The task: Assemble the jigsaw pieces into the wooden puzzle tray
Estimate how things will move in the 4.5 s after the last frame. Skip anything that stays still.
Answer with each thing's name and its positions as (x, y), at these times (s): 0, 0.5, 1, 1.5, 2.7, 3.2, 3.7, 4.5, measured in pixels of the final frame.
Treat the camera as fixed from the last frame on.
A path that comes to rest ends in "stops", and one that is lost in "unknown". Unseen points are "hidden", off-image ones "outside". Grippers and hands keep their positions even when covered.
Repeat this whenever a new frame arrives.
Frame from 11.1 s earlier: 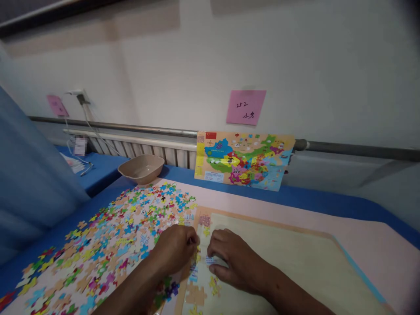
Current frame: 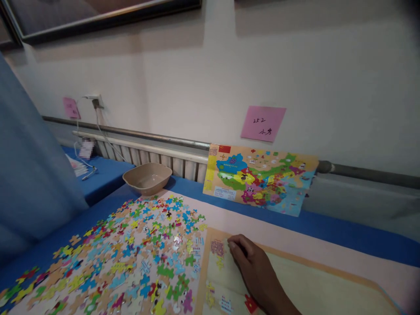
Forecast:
yellow jigsaw piece: hidden hidden hidden (203, 219) (209, 260) (211, 260) (218, 267) (228, 278)

